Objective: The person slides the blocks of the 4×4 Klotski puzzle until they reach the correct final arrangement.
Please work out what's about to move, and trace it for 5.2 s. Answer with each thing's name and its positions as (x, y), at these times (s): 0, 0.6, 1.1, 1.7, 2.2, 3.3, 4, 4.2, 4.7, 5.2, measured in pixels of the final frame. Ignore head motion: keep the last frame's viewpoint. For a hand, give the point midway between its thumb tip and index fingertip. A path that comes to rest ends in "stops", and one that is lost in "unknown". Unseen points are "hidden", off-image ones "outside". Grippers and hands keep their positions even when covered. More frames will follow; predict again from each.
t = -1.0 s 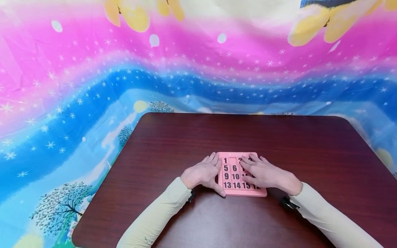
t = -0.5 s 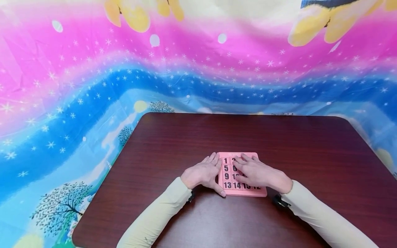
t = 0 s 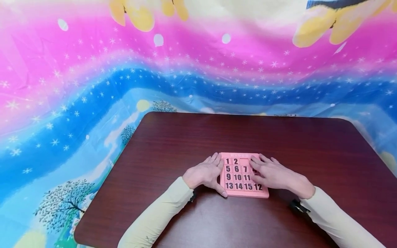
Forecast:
pink number 4 tile: hidden (254, 170) (255, 170) (255, 169) (254, 168) (253, 162) stops
pink number 8 tile: hidden (256, 178) (256, 178) (256, 178) (256, 178) (256, 178) (256, 178) (256, 178) (256, 175) (255, 169)
right hand: (252, 170) (256, 172) (249, 172) (257, 180) (259, 180) (256, 170) (262, 182) (261, 186) (260, 187) (260, 179)

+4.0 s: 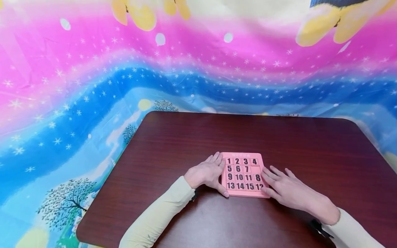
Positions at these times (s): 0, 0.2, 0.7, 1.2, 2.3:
pink number 8 tile: (258, 178) (258, 178) (257, 176) (256, 169) (257, 170)

